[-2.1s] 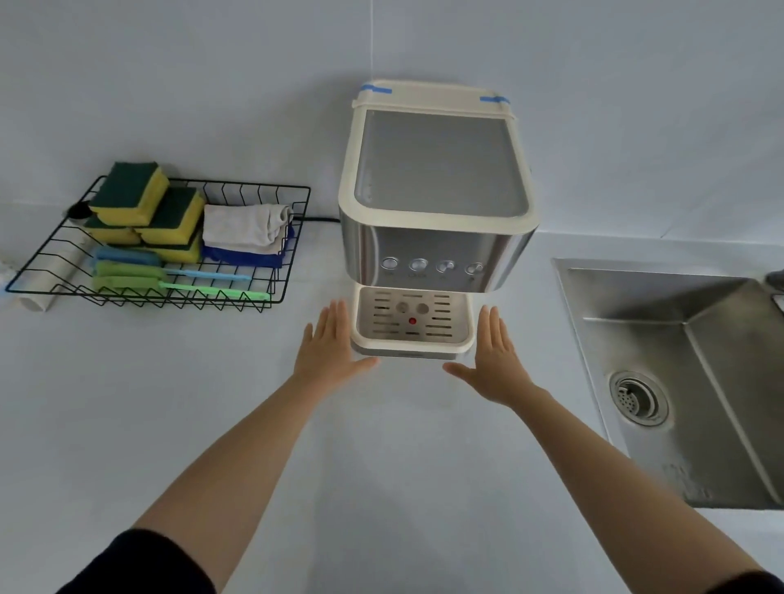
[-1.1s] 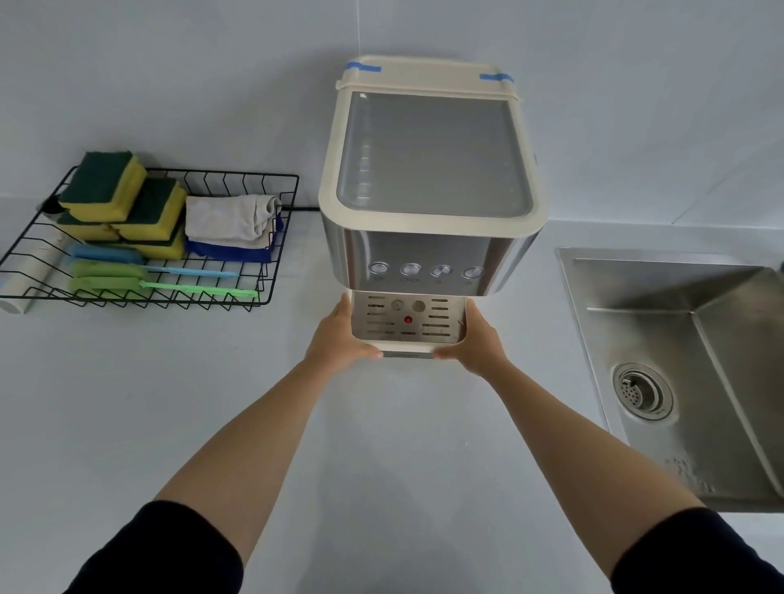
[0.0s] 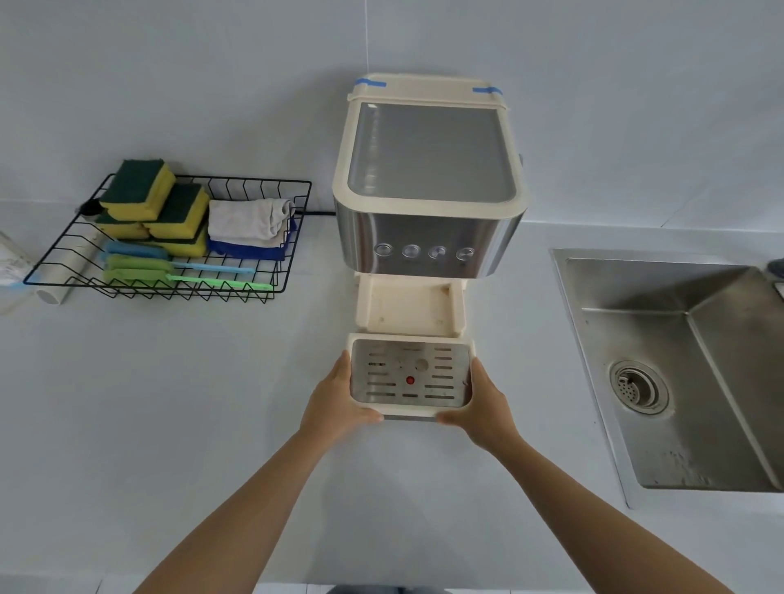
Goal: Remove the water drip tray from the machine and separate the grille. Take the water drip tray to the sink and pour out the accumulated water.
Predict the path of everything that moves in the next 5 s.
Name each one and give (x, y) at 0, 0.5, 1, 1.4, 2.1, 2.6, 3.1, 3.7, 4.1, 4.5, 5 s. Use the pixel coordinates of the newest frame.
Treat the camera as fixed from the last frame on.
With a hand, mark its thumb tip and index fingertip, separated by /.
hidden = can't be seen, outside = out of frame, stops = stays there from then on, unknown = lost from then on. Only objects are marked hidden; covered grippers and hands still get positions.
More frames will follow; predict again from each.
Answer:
cream plastic drip tray: (410, 377) (414, 422) (446, 428) (509, 438) (539, 453) (533, 454) stops
slotted metal grille: (410, 374) (414, 419) (447, 426) (510, 435) (542, 449) (535, 449) (534, 368) (517, 379) stops
left hand: (386, 416)/(354, 352) (389, 465)/(353, 386) (421, 468)/(387, 387) (489, 477)/(448, 392) (533, 482)/(495, 409) (554, 494)/(528, 441) (550, 398)/(527, 366) (522, 397)/(512, 371) (507, 378)/(495, 357) (513, 497)/(460, 391) (503, 512)/(470, 405)
right hand: (433, 414)/(451, 370) (435, 468)/(457, 410) (469, 478)/(490, 423) (539, 488)/(557, 432) (578, 459)/(571, 416) (564, 486)/(546, 438) (560, 398)/(549, 358) (550, 392)/(533, 370) (562, 384)/(555, 348) (602, 494)/(595, 392) (595, 516)/(610, 399)

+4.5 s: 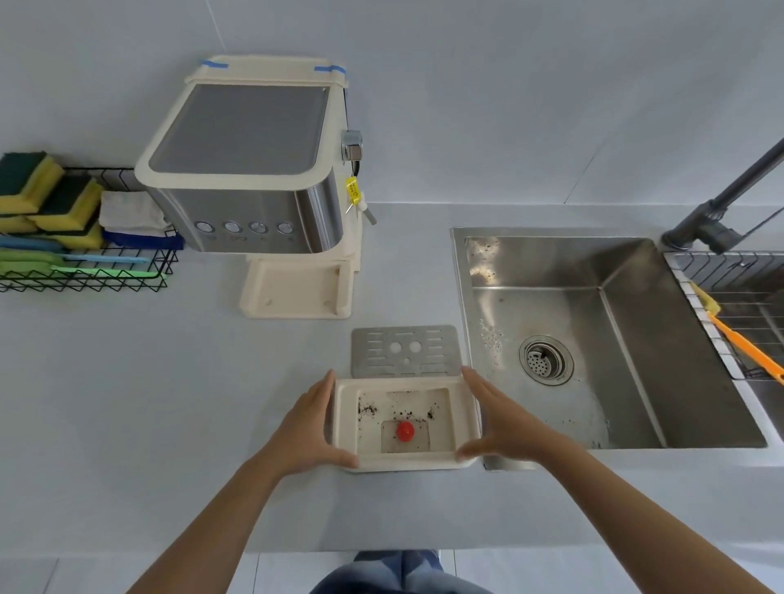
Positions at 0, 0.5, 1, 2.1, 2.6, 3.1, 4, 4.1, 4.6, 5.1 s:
cream plastic drip tray: (405, 424) (404, 422) (431, 387) (594, 316) (580, 316) (561, 288) (594, 281) (596, 283) (593, 291) (588, 301)
left hand: (364, 463)/(332, 367) (358, 478)/(342, 380) (377, 448)/(367, 348) (566, 366)/(548, 269) (574, 347)/(555, 262) (557, 279)/(573, 237) (637, 225)/(620, 227) (642, 227)/(618, 229) (634, 234)/(604, 234) (621, 243)/(589, 230)
right hand: (450, 456)/(461, 362) (448, 478)/(473, 367) (478, 446)/(488, 333) (659, 365)/(671, 269) (640, 373)/(636, 290) (598, 361)/(588, 304) (635, 322)/(586, 325) (637, 324)/(588, 327) (638, 341)/(597, 336) (634, 363)/(588, 353)

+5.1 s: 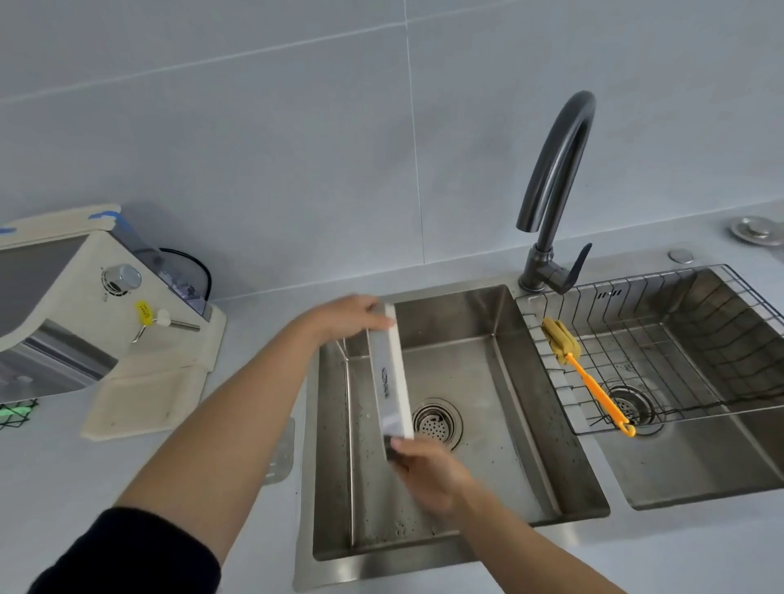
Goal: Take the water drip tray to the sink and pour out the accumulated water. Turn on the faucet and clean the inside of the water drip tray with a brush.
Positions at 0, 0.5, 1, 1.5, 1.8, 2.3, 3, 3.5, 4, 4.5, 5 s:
cream plastic drip tray: (391, 380) (405, 392) (410, 383) (455, 370) (473, 345) (476, 328) (480, 331) (484, 331) (481, 331) (467, 332) (478, 330)
yellow sponge brush with orange handle: (586, 377) (586, 377) (586, 377) (586, 377) (586, 377) (586, 377) (586, 377) (586, 377) (586, 377) (602, 354) (585, 325)
left hand: (394, 321)/(385, 306) (364, 359)/(367, 363) (351, 357)/(368, 366) (390, 351)/(403, 355) (408, 336)/(426, 339) (411, 315)/(422, 319) (419, 318)/(429, 324) (421, 318)/(433, 324) (420, 318)/(430, 323) (407, 320)/(416, 323) (417, 317)/(424, 319)
right hand: (385, 458)/(377, 442) (437, 459)/(434, 407) (444, 431)/(451, 341) (504, 416)/(497, 329) (565, 293)/(589, 266) (572, 249)/(566, 264) (579, 259)/(576, 265) (580, 259)/(574, 267) (578, 348)/(584, 333) (618, 379)/(631, 395) (678, 424)/(623, 348)

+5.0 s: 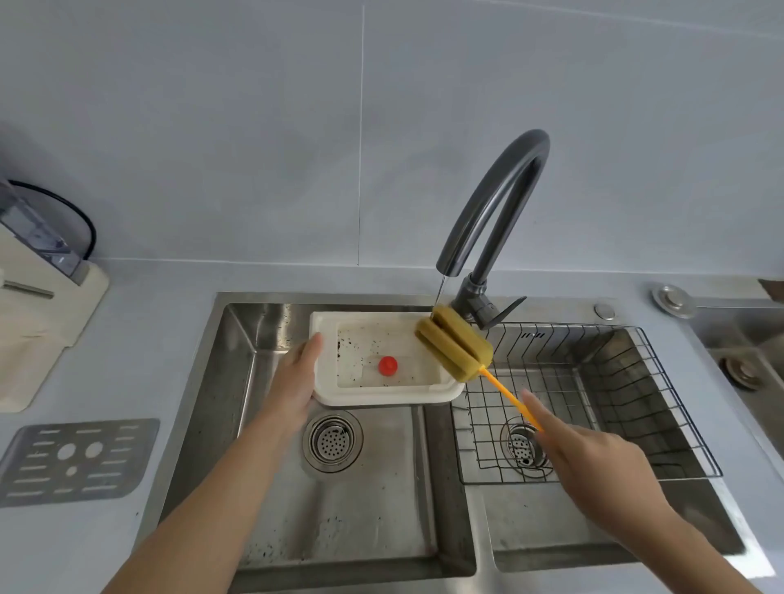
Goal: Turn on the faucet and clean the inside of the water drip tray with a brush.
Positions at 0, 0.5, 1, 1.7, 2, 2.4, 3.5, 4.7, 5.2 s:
cream plastic drip tray: (387, 359) (407, 349) (432, 350) (454, 364) (455, 359) (439, 349) (416, 351) (387, 315) (400, 306)
yellow sponge brush with orange handle: (492, 378) (504, 384) (472, 369) (477, 376) (455, 380) (484, 360) (456, 364) (459, 379) (460, 378)
left hand: (321, 333)/(332, 335) (343, 329)/(354, 331) (364, 333)/(380, 335) (386, 335)/(400, 340) (389, 322)/(406, 327) (376, 308)/(390, 312) (361, 298)/(373, 301) (344, 283)/(340, 272) (373, 280)/(361, 260)
right hand: (555, 500)/(522, 412) (569, 433)/(524, 376) (533, 425)/(492, 362) (535, 421)/(493, 365) (513, 423)/(474, 374) (536, 397)/(505, 352) (520, 389)/(474, 354) (533, 408)/(485, 367) (535, 418)/(485, 368)

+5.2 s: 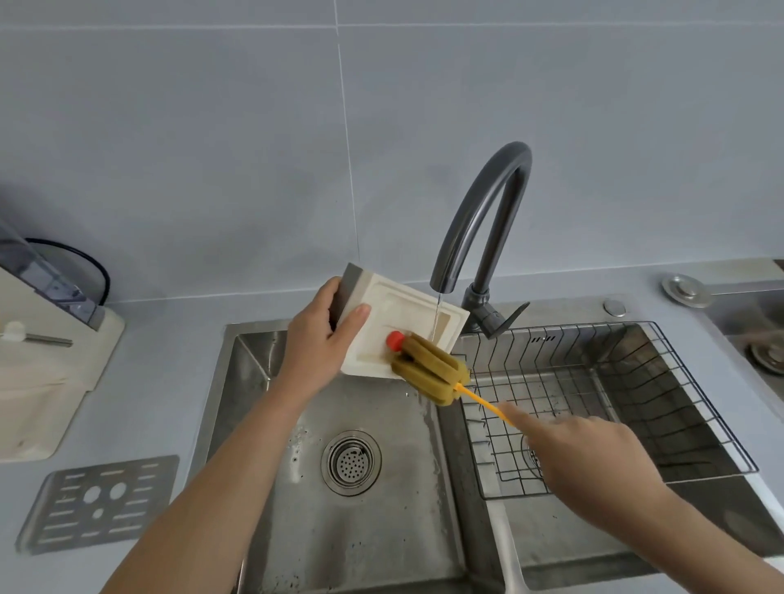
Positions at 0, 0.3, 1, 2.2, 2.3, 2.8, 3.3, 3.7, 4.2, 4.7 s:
cream plastic drip tray: (399, 326) (411, 333) (465, 355) (446, 336) (435, 341) (419, 353) (385, 340) (387, 336) (464, 354) (497, 372)
yellow sponge brush with orange handle: (467, 392) (493, 396) (527, 370) (505, 379) (504, 363) (456, 341) (471, 369) (484, 392) (535, 366) (530, 376)
left hand: (369, 304)/(358, 284) (371, 303)/(361, 285) (397, 310)/(411, 316) (379, 296)/(392, 300) (373, 298)/(385, 300) (360, 306)/(370, 308) (322, 312)/(334, 312) (320, 310)/(333, 310) (394, 317)/(408, 323) (429, 332)/(445, 333)
right hand: (547, 428)/(491, 380) (577, 429)/(514, 379) (579, 401)/(543, 355) (660, 490)/(554, 417) (650, 475)/(552, 403) (529, 349)/(476, 318) (531, 393)/(490, 363) (537, 420)/(498, 381) (592, 420)/(553, 380) (575, 429)/(539, 389)

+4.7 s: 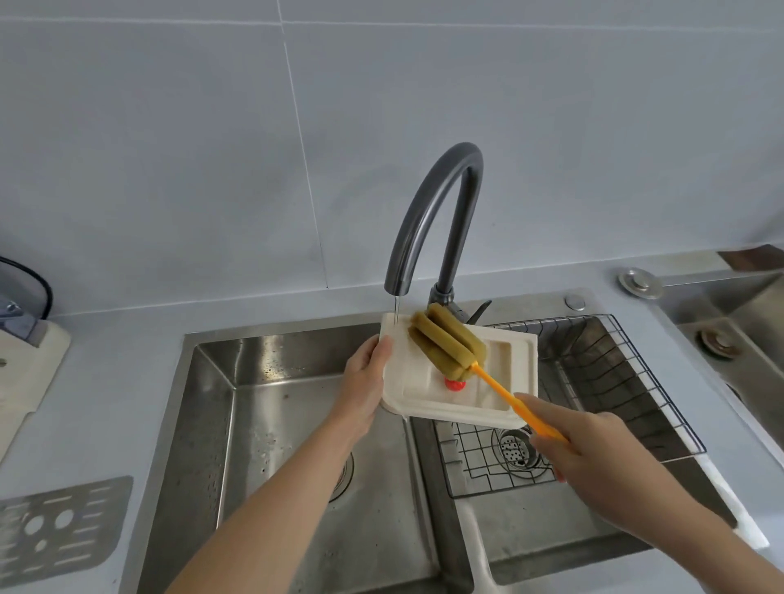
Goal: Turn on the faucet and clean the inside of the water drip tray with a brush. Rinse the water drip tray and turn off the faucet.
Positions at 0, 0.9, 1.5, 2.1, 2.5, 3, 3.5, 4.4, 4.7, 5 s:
cream plastic drip tray: (458, 371) (354, 328) (352, 349) (327, 320) (355, 336) (366, 360) (378, 362) (355, 357) (335, 373) (314, 392)
yellow sponge brush with orange handle: (484, 375) (428, 382) (403, 362) (442, 398) (522, 407) (483, 407) (479, 417) stops
left hand: (390, 334)/(405, 334) (283, 301)/(295, 302) (284, 312)/(295, 312) (271, 300)/(278, 293) (321, 326)/(309, 294) (291, 334)/(303, 340) (303, 337)/(317, 343) (290, 323)/(299, 330) (279, 351)/(279, 341) (273, 361)/(271, 343)
right hand: (530, 425)/(496, 387) (497, 400)/(457, 366) (465, 382)/(439, 349) (508, 433)/(471, 393) (550, 451)/(530, 436) (497, 430)/(497, 438) (461, 349)/(463, 332) (420, 364)/(409, 332) (400, 386)/(388, 358) (375, 424)/(368, 394)

